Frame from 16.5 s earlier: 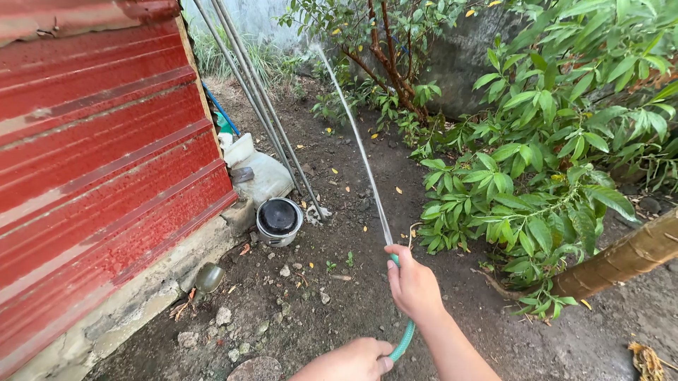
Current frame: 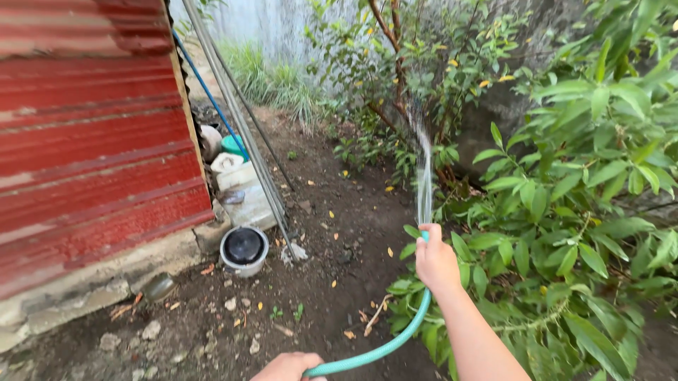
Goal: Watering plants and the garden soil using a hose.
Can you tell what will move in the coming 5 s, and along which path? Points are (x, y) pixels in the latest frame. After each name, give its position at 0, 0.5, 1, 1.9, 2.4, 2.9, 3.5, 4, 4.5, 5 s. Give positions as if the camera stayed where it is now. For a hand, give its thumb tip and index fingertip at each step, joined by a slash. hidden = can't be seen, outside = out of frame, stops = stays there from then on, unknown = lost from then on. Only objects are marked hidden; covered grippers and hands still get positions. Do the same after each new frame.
green garden hose: (386, 349) outside outside outside outside outside outside hidden hidden hidden
right hand: (421, 241)/(422, 231) (430, 269)/(425, 257) (458, 289)/(456, 270) outside outside outside outside unknown

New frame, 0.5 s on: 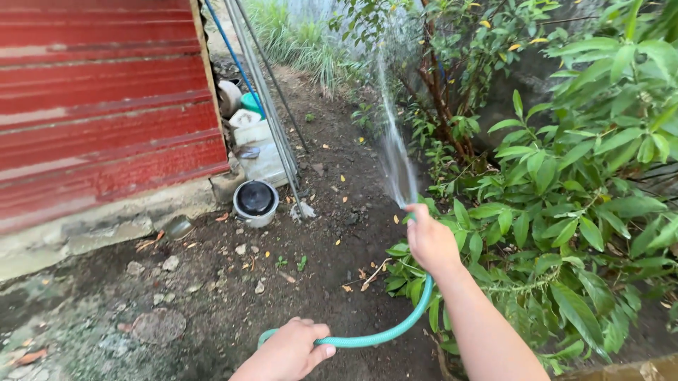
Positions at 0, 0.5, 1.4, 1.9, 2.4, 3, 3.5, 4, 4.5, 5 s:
green garden hose: (383, 337) (387, 360) outside outside outside outside outside outside outside hidden
left hand: (333, 350)/(323, 352) (327, 375)/(322, 368) outside outside outside outside outside outside outside unknown
right hand: (412, 220)/(410, 210) (433, 237)/(435, 222) (435, 361)/(440, 347) outside outside outside outside outside outside unknown

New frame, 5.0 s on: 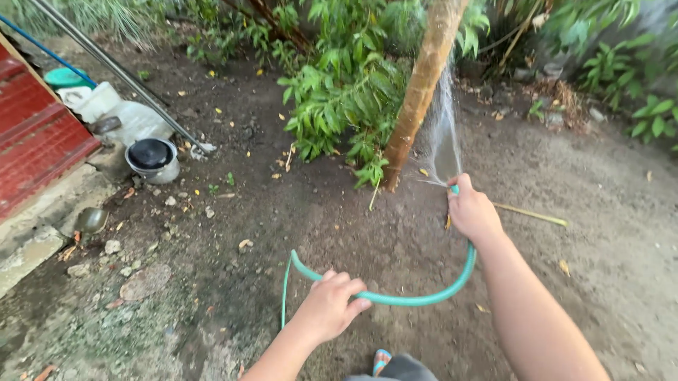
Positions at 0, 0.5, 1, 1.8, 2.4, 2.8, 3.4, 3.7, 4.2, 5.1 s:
green garden hose: (411, 302) (464, 322) (556, 342) (631, 319) outside outside outside outside outside outside
left hand: (368, 302)/(361, 299) (428, 311)/(420, 306) (511, 342)/(492, 333) (537, 329)/(519, 332) outside outside outside outside outside outside
right hand: (453, 195)/(455, 188) (493, 225)/(484, 217) (561, 229)/(553, 218) outside outside outside outside outside outside outside

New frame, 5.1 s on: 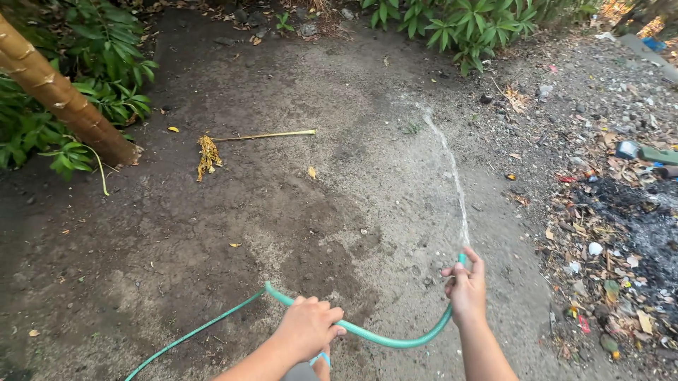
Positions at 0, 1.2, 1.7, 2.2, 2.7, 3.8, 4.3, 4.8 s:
green garden hose: (390, 342) (477, 313) (467, 356) (475, 379) outside outside outside outside
left hand: (347, 329)/(332, 331) (438, 324)/(422, 324) (436, 371)/(420, 369) outside outside outside outside outside
right hand: (459, 264)/(462, 250) (507, 228)/(501, 215) (518, 255)/(522, 244) (523, 264)/(524, 252) (518, 263)/(514, 251) (515, 256)/(511, 243) (518, 258)/(514, 243) (507, 265)/(500, 252)

